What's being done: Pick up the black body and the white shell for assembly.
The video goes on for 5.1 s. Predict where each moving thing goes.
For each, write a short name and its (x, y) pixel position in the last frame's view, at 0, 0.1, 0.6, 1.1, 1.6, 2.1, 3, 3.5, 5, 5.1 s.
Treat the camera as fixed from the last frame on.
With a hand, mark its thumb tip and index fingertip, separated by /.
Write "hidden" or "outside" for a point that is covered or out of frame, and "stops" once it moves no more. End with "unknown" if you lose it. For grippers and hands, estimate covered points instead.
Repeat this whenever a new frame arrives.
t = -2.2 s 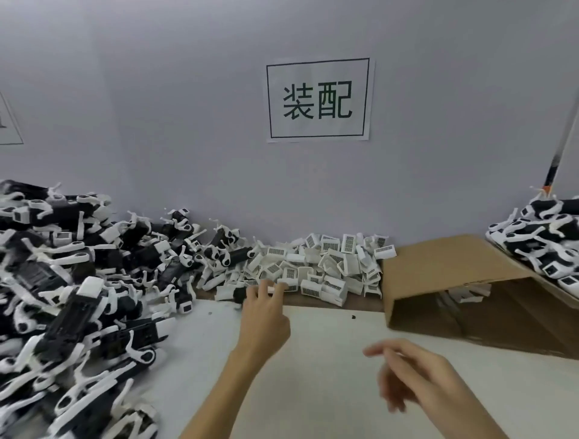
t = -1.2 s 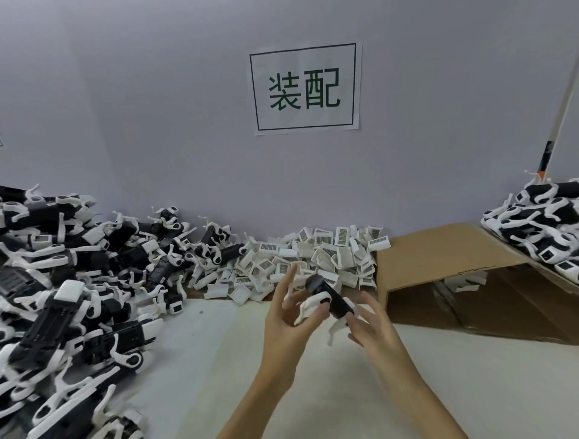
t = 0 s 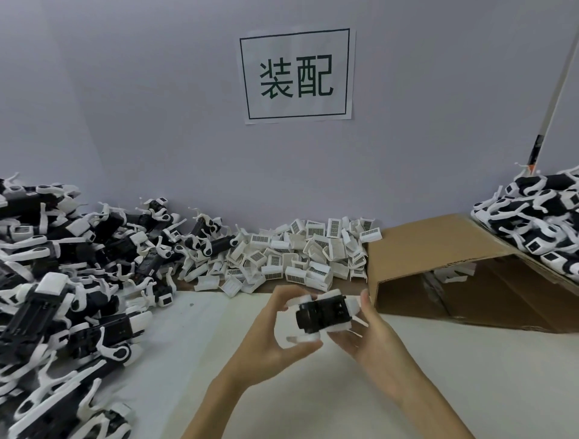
black and white robot dog body: (324, 314) (331, 324) (332, 315) (333, 313) (330, 321) (318, 304) (315, 304) (319, 313) (315, 319) (310, 320)
left hand: (320, 337)/(306, 290) (323, 349)/(325, 308) (319, 325)/(298, 293) (319, 331)/(300, 284) (333, 341)/(325, 289) (320, 312)/(302, 282) (302, 312)/(296, 281) (302, 313)/(308, 303) (285, 295)/(306, 292) (278, 290)/(300, 290)
right hand: (356, 291)/(332, 299) (356, 294)/(333, 305) (352, 305)/(346, 293) (337, 311)/(339, 287) (313, 349)/(329, 290) (323, 332)/(325, 294) (331, 327)/(337, 295) (339, 312)/(342, 310) (323, 346)/(325, 311) (317, 348)/(324, 311)

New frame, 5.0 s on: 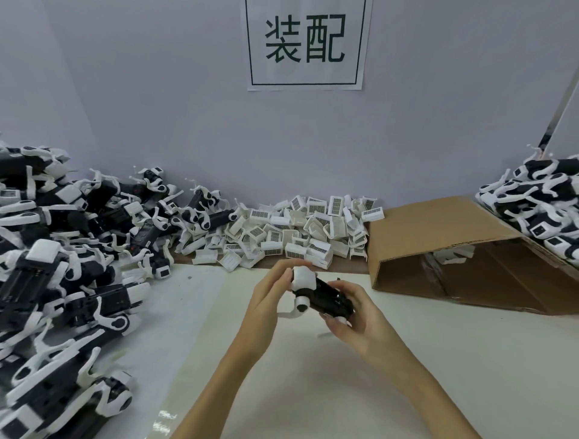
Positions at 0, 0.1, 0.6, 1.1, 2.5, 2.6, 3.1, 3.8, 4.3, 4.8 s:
black and white robot dog body: (320, 295) (315, 296) (269, 294) (285, 305) (308, 315) (308, 310) (308, 310) (316, 312) (322, 303) (317, 297)
white slotted shell: hidden hidden hidden (320, 242) (349, 298) (328, 312) (317, 315) (325, 314) (330, 310) (320, 307)
left hand: (289, 270)/(310, 268) (283, 265)/(305, 265) (222, 265)/(255, 277) (246, 266)/(272, 282) (273, 274)/(297, 293) (278, 274)/(299, 293) (288, 276)/(307, 287) (299, 283)/(313, 289) (339, 298)/(319, 282) (305, 303)/(303, 280)
right hand: (326, 322)/(328, 288) (319, 323)/(327, 287) (323, 250)/(325, 230) (323, 248)/(328, 241) (322, 299)/(332, 283) (302, 322)/(310, 290) (312, 337)/(309, 293) (318, 322)/(321, 300) (326, 307)/(333, 291) (332, 309)/(332, 287)

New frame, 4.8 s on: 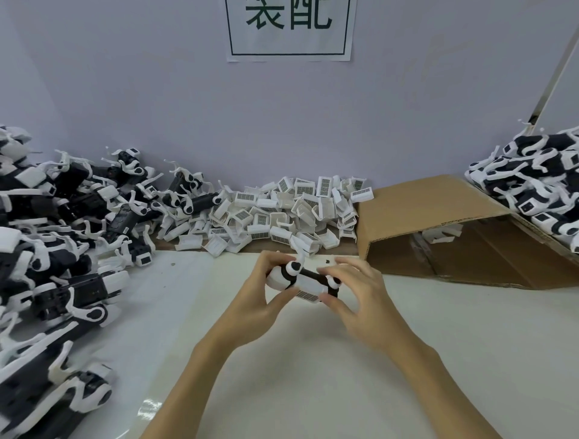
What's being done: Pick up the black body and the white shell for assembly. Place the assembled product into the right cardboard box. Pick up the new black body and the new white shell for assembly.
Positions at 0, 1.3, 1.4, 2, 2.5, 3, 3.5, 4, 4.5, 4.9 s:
black and white robot dog body: (306, 280) (307, 283) (306, 283) (317, 280) (311, 275) outside hidden hidden hidden hidden
white slotted shell: (308, 291) (314, 279) (314, 280) (326, 286) (337, 291) hidden hidden hidden hidden hidden
black and white robot dog body: (139, 251) (139, 251) (139, 251) (139, 251) (139, 251) (139, 251) (139, 251) (133, 248) (144, 235) (195, 246)
left hand: (293, 286)/(290, 263) (298, 270)/(297, 262) (300, 270)/(296, 261) (313, 286)/(314, 265) (298, 272)/(305, 258) (257, 246)/(279, 263) (236, 264)/(230, 254) (166, 256)/(150, 247) (186, 259)/(183, 236) (178, 248)/(189, 250)
right hand: (321, 292)/(321, 269) (313, 298)/(315, 259) (310, 302)/(311, 263) (314, 293)/(320, 267) (310, 294)/(312, 265) (435, 164)/(428, 157) (309, 288)/(295, 289) (305, 290)/(292, 293) (310, 293)/(296, 295) (310, 294)/(296, 296)

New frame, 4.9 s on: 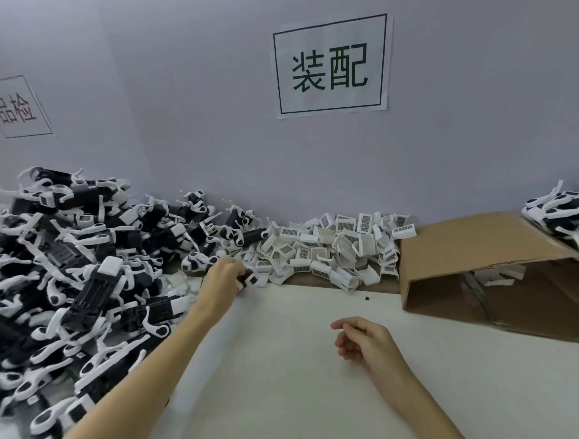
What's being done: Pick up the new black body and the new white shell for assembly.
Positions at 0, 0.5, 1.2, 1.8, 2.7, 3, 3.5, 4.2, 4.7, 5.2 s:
black and white robot dog body: (242, 277) (354, 286) (337, 312) (339, 314) (354, 322) (346, 316) (335, 319) (356, 328) (323, 319) (318, 303)
left hand: (229, 277)/(238, 280) (327, 284)/(326, 276) (328, 296)/(331, 288) (318, 294)/(331, 299) (329, 317)/(333, 283) (323, 290)/(337, 310) (336, 321)/(330, 287) (348, 319)/(355, 297) (316, 285)/(314, 302) (310, 288)/(315, 307)
right hand: (346, 330)/(331, 331) (350, 318)/(364, 284) (361, 304)/(356, 319) (361, 332)/(360, 279) (391, 293)/(360, 306) (373, 327)/(361, 314) (355, 344)/(353, 294) (350, 340)/(352, 295) (335, 338)/(343, 306) (362, 301)/(347, 314)

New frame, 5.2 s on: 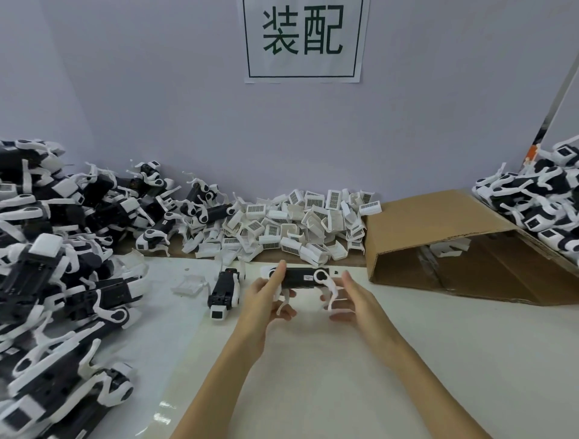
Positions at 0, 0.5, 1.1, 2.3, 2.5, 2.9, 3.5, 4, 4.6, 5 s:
black and white robot dog body: (299, 277) (281, 271) (314, 291) (315, 295) (317, 294) (310, 289) (329, 308) (313, 290) (306, 289) (308, 288)
white slotted shell: hidden hidden (347, 269) (326, 282) (328, 281) (317, 280) (340, 300) (320, 294) (314, 285) (320, 284)
left hand: (285, 263)/(288, 282) (265, 261)/(275, 275) (307, 277)/(302, 275) (309, 278)/(307, 284) (309, 278)/(309, 282) (306, 275)/(310, 282) (326, 305)/(322, 269) (315, 297)/(310, 274) (299, 276)/(296, 282) (312, 279)/(303, 286)
right hand: (336, 274)/(320, 287) (315, 259)/(315, 258) (360, 269)/(352, 265) (326, 284)/(317, 267) (326, 282)/(321, 264) (310, 301)/(318, 269) (330, 303)/(325, 302) (320, 300)/(318, 282) (311, 303)/(316, 272) (311, 301)/(314, 278)

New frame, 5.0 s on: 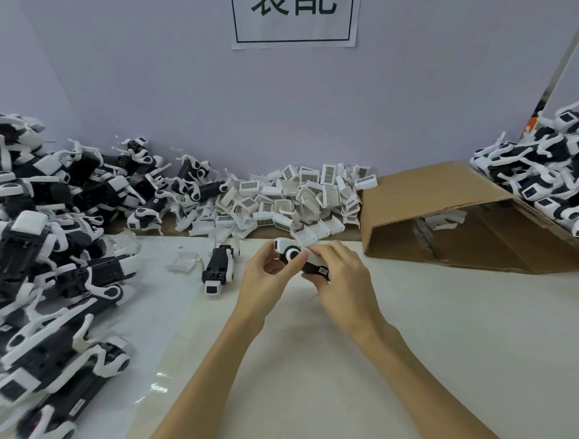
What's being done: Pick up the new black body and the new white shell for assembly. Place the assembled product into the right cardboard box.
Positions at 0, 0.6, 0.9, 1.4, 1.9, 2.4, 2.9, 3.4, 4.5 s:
black and white robot dog body: (302, 262) (324, 254) (323, 260) (307, 257) (384, 162) hidden hidden hidden hidden
black and white robot dog body: (217, 268) (217, 268) (217, 268) (217, 268) (217, 268) (228, 254) (315, 257) (320, 258) (312, 263)
left hand: (305, 252)/(296, 259) (308, 260)/(315, 240) (316, 256)/(312, 243) (300, 245)/(300, 250) (261, 230)/(260, 227) (234, 279)/(218, 259) (314, 268)/(291, 222) (306, 253)/(290, 237) (300, 251)/(288, 222)
right hand: (305, 274)/(308, 251) (307, 267)/(314, 244) (316, 271)/(321, 247) (308, 270)/(316, 248) (393, 165)/(381, 172) (338, 250)/(320, 264) (332, 252)/(325, 242) (336, 257)/(323, 251) (324, 271)/(323, 251)

